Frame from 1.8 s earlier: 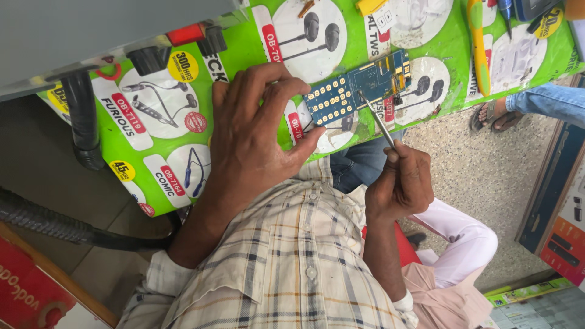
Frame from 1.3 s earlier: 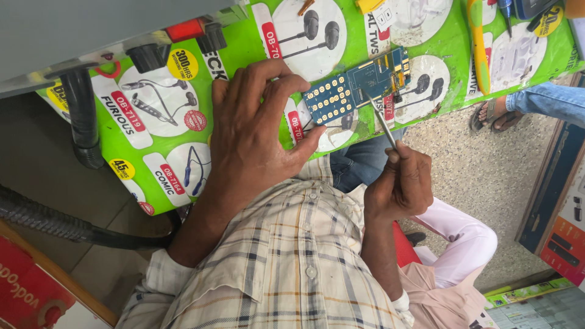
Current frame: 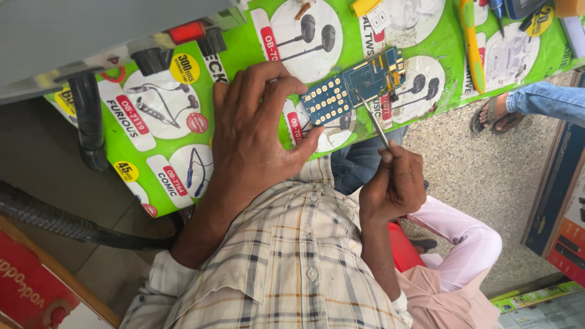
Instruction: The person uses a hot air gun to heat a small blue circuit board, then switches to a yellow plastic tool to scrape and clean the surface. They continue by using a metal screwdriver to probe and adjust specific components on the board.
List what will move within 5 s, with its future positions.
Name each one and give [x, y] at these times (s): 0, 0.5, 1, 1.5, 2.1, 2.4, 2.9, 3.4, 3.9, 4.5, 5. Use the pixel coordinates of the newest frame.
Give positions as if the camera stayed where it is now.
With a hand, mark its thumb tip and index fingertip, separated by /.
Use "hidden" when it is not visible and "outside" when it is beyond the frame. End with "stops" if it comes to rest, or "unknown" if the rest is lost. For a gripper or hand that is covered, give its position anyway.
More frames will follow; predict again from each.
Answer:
left hand: [317, 131]/[302, 87] [317, 130]/[302, 86] [317, 131]/[302, 88] [313, 132]/[299, 79] [318, 138]/[304, 76] [320, 132]/[293, 55] [320, 130]/[295, 64] [319, 129]/[301, 70] [318, 132]/[305, 89] stops

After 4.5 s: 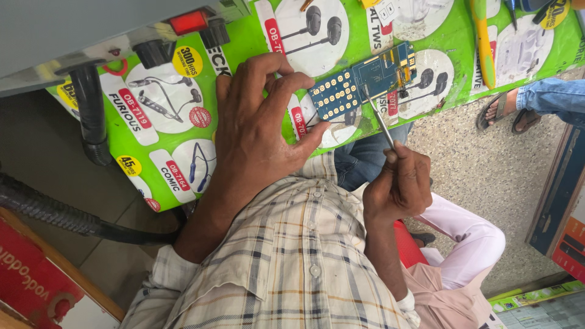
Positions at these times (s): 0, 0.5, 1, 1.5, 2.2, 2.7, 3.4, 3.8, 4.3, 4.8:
metal screwdriver: [385, 130] [391, 127] [386, 127] [389, 125] [393, 123] [384, 126] [386, 127] [386, 127] [385, 129] [394, 120]

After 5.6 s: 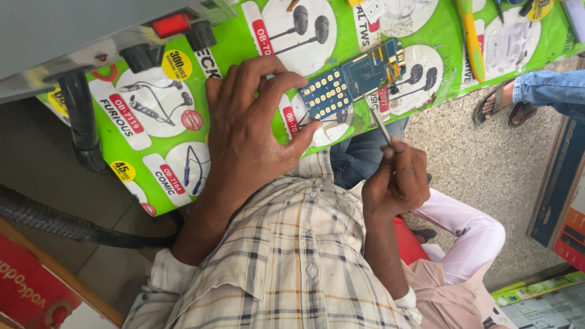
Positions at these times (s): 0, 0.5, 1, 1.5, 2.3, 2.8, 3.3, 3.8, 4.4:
left hand: [315, 128]/[304, 80] [316, 129]/[304, 83] [314, 128]/[302, 86] [315, 127]/[303, 85] [316, 128]/[306, 83] [315, 129]/[306, 86] [314, 127]/[309, 62] stops

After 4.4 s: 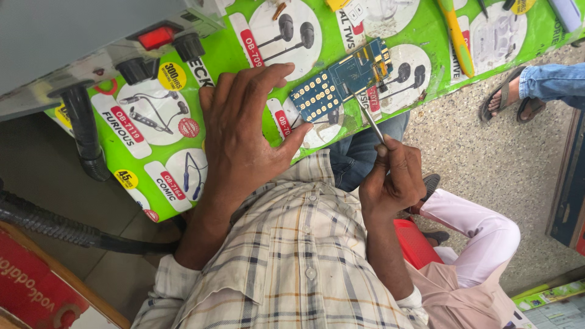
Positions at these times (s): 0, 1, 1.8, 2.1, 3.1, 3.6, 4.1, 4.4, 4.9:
left hand: [306, 129]/[288, 68] [306, 128]/[294, 77] [305, 129]/[295, 81] [303, 130]/[291, 78] [304, 130]/[288, 89] stops

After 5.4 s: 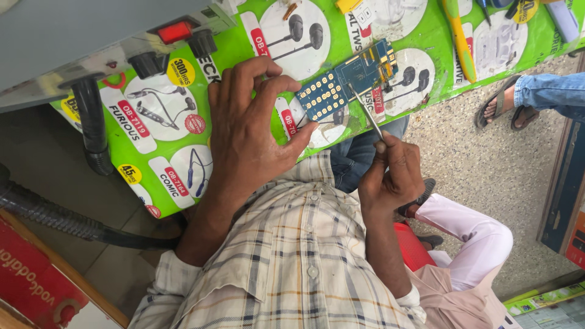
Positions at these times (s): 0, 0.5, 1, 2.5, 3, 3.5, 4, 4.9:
metal screwdriver: [373, 123] [385, 111] [385, 114] [384, 114] [384, 116] [382, 118] [380, 119] [376, 122]
left hand: [309, 127]/[294, 87] [309, 126]/[293, 85] [308, 127]/[293, 85] [308, 126]/[295, 87] [308, 121]/[293, 83] [308, 124]/[290, 80] [309, 124]/[288, 72] [309, 125]/[293, 75]
right hand: [385, 142]/[388, 131] [392, 135]/[396, 122] [390, 136]/[395, 126] [394, 136]/[398, 125] [394, 136]/[397, 124] [394, 135]/[395, 125] [395, 135]/[396, 124] [391, 137]/[393, 127]

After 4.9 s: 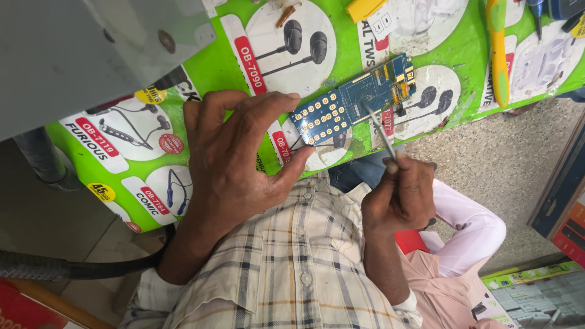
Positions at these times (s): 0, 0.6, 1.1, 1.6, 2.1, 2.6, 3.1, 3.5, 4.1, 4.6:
metal screwdriver: [384, 139] [393, 135] [392, 135] [392, 133] [387, 139] [376, 144] [376, 152] [377, 149] [373, 148] [372, 144]
left hand: [307, 148]/[291, 98] [305, 149]/[290, 103] [303, 151]/[289, 107] [302, 151]/[288, 108] [302, 150]/[289, 110] [301, 148]/[288, 108] [301, 149]/[289, 110] [301, 148]/[288, 114] [298, 147]/[285, 115] [296, 148]/[284, 117]
right hand: [399, 158]/[403, 148] [403, 157]/[408, 147] [400, 158]/[407, 149] [400, 158]/[405, 147] [396, 162]/[402, 152] [389, 164]/[395, 154] [390, 173]/[394, 163] [390, 170]/[395, 161] [386, 168]/[390, 159] [386, 163]/[392, 153]

